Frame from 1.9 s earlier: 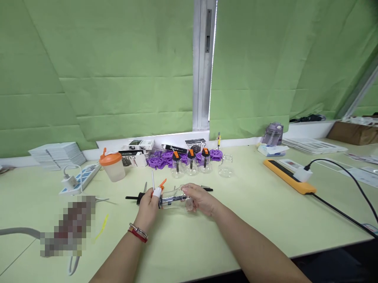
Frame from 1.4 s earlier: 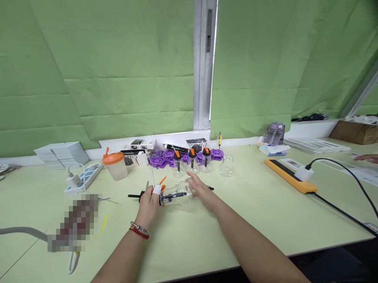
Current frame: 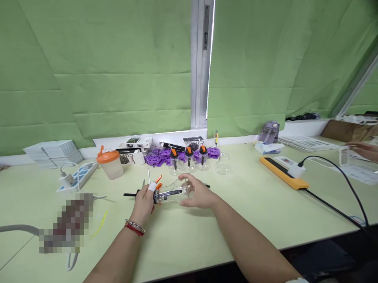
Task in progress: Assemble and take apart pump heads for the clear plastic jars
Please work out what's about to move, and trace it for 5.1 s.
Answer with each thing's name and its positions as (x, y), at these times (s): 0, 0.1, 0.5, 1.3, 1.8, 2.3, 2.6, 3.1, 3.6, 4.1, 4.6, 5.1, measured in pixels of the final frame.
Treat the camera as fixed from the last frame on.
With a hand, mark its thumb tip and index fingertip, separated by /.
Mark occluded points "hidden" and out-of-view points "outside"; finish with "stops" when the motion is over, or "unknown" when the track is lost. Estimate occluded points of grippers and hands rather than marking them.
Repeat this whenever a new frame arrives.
clear plastic jar: (176, 192) (176, 192) (177, 193) (236, 151) (235, 170) stops
black pump head with metal spout: (156, 197) (156, 197) (157, 198) (153, 194) (157, 197) (162, 199) (167, 195) (172, 189) (175, 194) stops
orange pump lever: (158, 180) (159, 180) (160, 181) (155, 177) (160, 180) (166, 182) (176, 188) (174, 207) (180, 210) (182, 209) stops
black pump tube: (175, 192) (175, 192) (176, 194) (171, 188) (176, 193) (183, 194) (179, 196) (186, 190) (188, 195) (188, 193) stops
left hand: (156, 183)/(158, 192) (155, 182)/(157, 192) (158, 184)/(159, 193) (152, 184)/(152, 192) (157, 184)/(156, 195) (162, 186)/(164, 194) (160, 187)/(165, 184) (176, 191)/(171, 180) (180, 196)/(177, 195) stops
right hand: (180, 205)/(179, 180) (183, 205)/(177, 183) (180, 206)/(179, 183) (231, 162)/(240, 156) (227, 180)/(241, 174) (198, 193)/(199, 172) (176, 200)/(174, 195) (186, 193)/(186, 187) (188, 195)/(188, 191) (188, 195)/(187, 189) (188, 195)/(187, 189) (186, 194)/(186, 192)

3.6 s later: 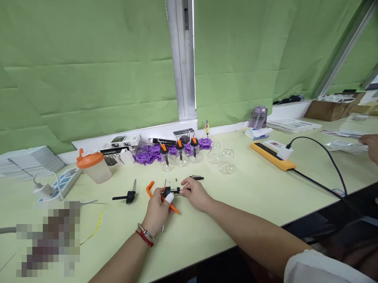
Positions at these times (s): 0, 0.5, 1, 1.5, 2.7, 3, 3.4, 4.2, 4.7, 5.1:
black pump tube: (181, 190) (180, 188) (179, 188) (179, 187) (179, 187) (179, 187) (179, 187) (180, 187) (183, 185) (199, 182)
left hand: (173, 193)/(170, 192) (174, 191)/(170, 191) (174, 190)/(170, 190) (174, 190)/(170, 190) (173, 190)/(170, 189) (173, 190)/(170, 189) (172, 190)/(170, 189) (172, 191)/(169, 190) (168, 189)/(164, 188) (169, 191)/(162, 185)
right hand: (181, 191)/(181, 186) (181, 191)/(179, 185) (181, 191)/(179, 184) (179, 190)/(178, 188) (178, 189)/(179, 186) (178, 190)/(178, 186) (178, 189)/(179, 186) (178, 190)/(178, 183) (179, 189)/(178, 185) (199, 184)/(198, 183)

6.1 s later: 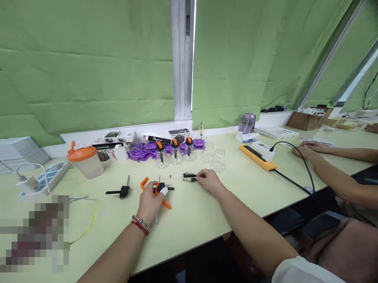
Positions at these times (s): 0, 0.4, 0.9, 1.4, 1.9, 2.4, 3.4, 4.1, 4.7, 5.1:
black pump tube: (194, 179) (188, 188) (189, 184) (189, 184) (189, 184) (189, 184) (189, 184) (186, 184) (187, 179) (187, 175)
small metal spring: (187, 180) (187, 181) (186, 179) (184, 176) (188, 164) (188, 164) (191, 172) hidden hidden hidden
right hand: (197, 177)/(197, 178) (190, 189)/(190, 188) (191, 178)/(190, 179) (190, 182)/(186, 180) (186, 169)/(184, 166) (186, 171)/(186, 166) (191, 173)/(189, 172) (189, 184)/(187, 166) (183, 181)/(179, 175) (185, 179)/(180, 168)

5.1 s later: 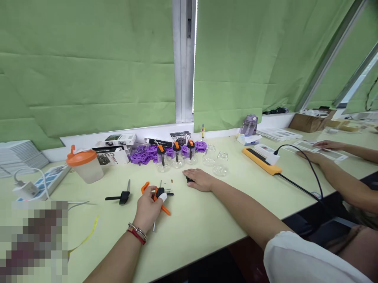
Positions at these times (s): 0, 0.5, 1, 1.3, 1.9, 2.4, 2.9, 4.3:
black pump head with metal spout: (161, 193) (156, 190) (155, 188) (160, 196) (165, 209) (163, 214) (151, 201) (169, 166)
orange pump lever: (165, 210) (161, 206) (157, 206) (159, 213) (154, 227) (148, 234) (135, 223) (144, 195)
thin metal piston rod: (168, 189) (164, 186) (164, 187) (164, 191) (163, 197) (162, 203) hidden (158, 186)
left hand: (165, 193)/(159, 188) (160, 190)/(154, 185) (161, 192)/(155, 190) (166, 200)/(161, 198) (167, 215)/(167, 212) (163, 225)/(167, 221) (148, 209)/(153, 199) (138, 188)/(138, 193)
right hand: (188, 184)/(182, 172) (187, 186)/(182, 170) (167, 189)/(170, 194) (168, 197)/(175, 203) (160, 201)/(167, 201) (162, 203)/(165, 201) (156, 189)/(154, 191) (172, 166)/(175, 170)

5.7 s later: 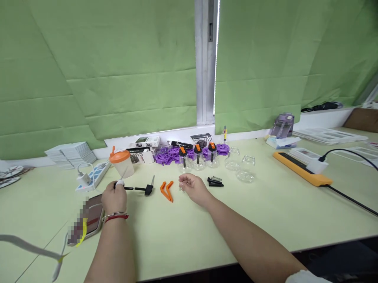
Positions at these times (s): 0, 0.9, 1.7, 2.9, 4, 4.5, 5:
clear jar with black and orange pump head: (213, 156) (213, 156) (215, 151) (160, 177) (174, 206) stops
right hand: (179, 184)/(178, 180) (190, 174)/(191, 170) (210, 150)/(216, 146) (190, 186)/(189, 191) (195, 170)/(204, 181) (193, 172)/(196, 180) (193, 176)/(196, 180)

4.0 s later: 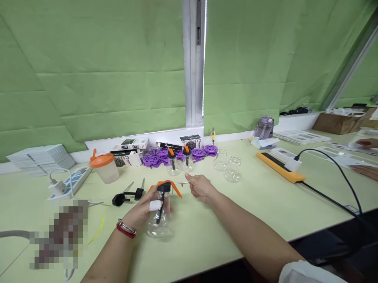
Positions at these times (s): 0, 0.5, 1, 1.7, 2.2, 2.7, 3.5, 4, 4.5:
clear jar with black and orange pump head: (161, 212) (158, 211) (159, 212) (159, 211) (154, 206) (154, 204) (169, 192) (171, 194) (169, 191)
left hand: (162, 202)/(169, 193) (159, 187)/(163, 184) (161, 188)/(163, 186) (161, 189)/(163, 186) (152, 184)/(154, 182) (150, 184)/(154, 184) (156, 184)/(155, 191) (152, 183)/(155, 189) (151, 181)/(155, 190)
right hand: (184, 173)/(193, 183) (182, 175)/(185, 183) (182, 179)/(185, 183) (181, 180)/(184, 183) (186, 190)/(184, 192) (186, 189)/(184, 190) (174, 186)/(176, 185) (180, 181)/(176, 178) (178, 207)/(172, 180)

